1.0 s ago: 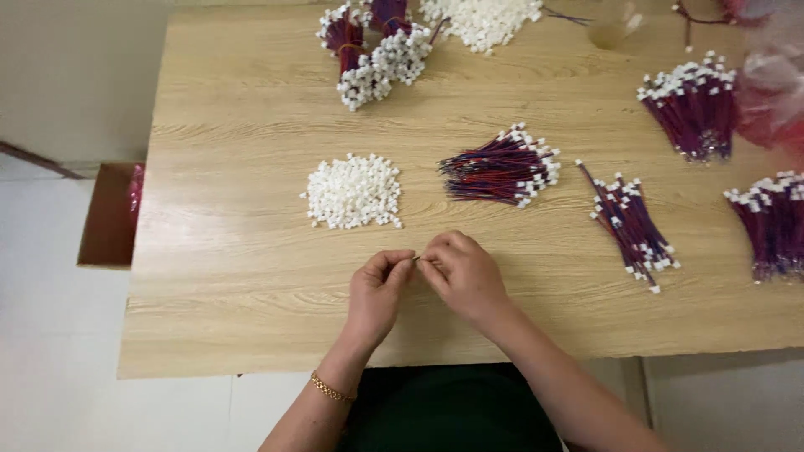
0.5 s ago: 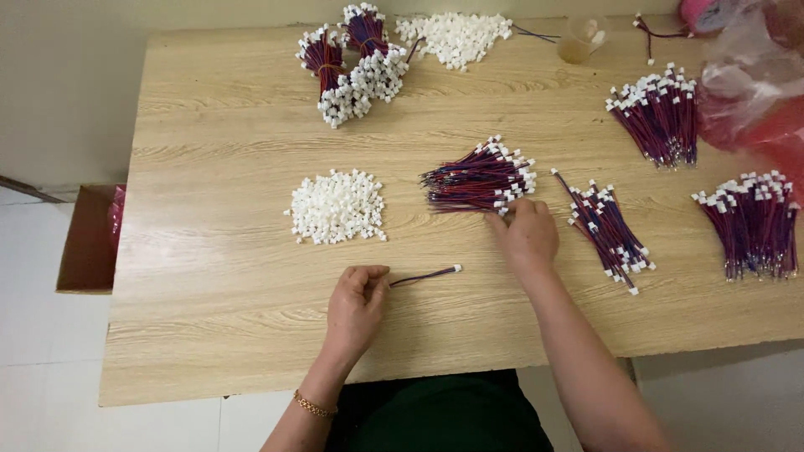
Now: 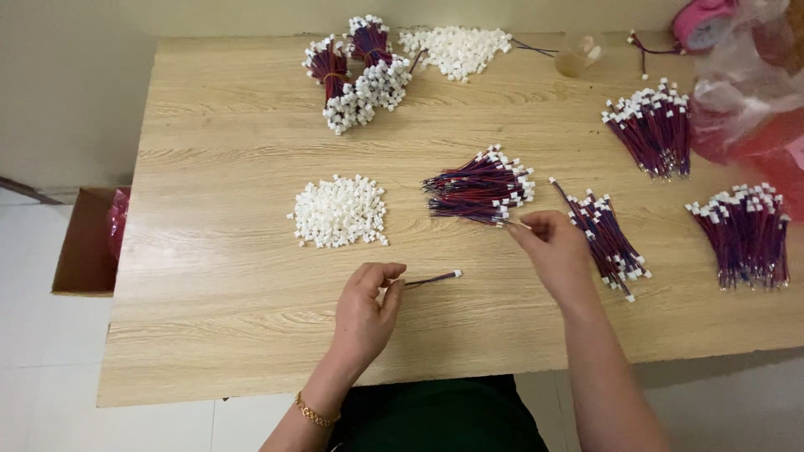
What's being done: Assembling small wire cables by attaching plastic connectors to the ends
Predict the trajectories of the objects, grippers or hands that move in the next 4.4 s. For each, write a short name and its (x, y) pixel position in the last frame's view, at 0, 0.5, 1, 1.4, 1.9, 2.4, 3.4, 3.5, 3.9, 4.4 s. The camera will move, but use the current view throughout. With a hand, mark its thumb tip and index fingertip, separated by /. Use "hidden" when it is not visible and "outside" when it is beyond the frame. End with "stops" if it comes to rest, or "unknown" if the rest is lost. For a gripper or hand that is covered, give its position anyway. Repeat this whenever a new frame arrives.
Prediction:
red and blue wire cable with white connector: (420, 281) (424, 272) (419, 286) (446, 276) (417, 285) (409, 287) stops
red and blue wire cable with white connector: (472, 218) (434, 268) (428, 280) (458, 270) (416, 281) (417, 276) (408, 274) (407, 273) (417, 268) (420, 263)
left hand: (399, 282)/(403, 270) (441, 276)/(443, 252) (428, 285)/(434, 284) (401, 288)/(406, 290) (410, 287)/(412, 289) (386, 272)/(398, 278) (394, 278)/(399, 281) (393, 279)/(396, 280) (378, 251)/(382, 246) (381, 242)/(382, 245)
right hand: (511, 230)/(525, 222) (445, 277)/(444, 264) (436, 288)/(437, 270) (489, 270)/(501, 245) (420, 277)/(420, 280) (426, 284)/(424, 283) (414, 280)/(409, 275) (413, 277)/(407, 268) (421, 272)/(420, 270) (424, 268)/(424, 269)

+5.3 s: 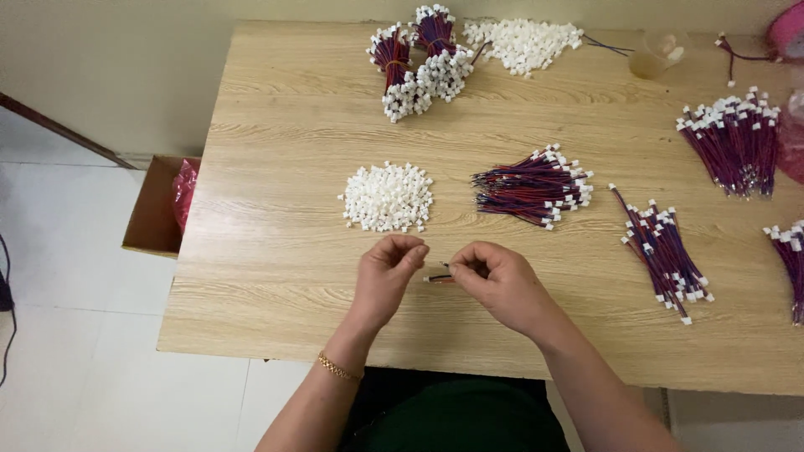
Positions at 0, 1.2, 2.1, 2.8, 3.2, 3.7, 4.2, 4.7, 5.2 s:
small white plastic connector: (423, 246) (445, 268) (449, 272) (441, 264) stops
left hand: (424, 251)/(421, 244) (436, 268)/(443, 259) (444, 271)/(450, 263) (435, 263)/(442, 257) stops

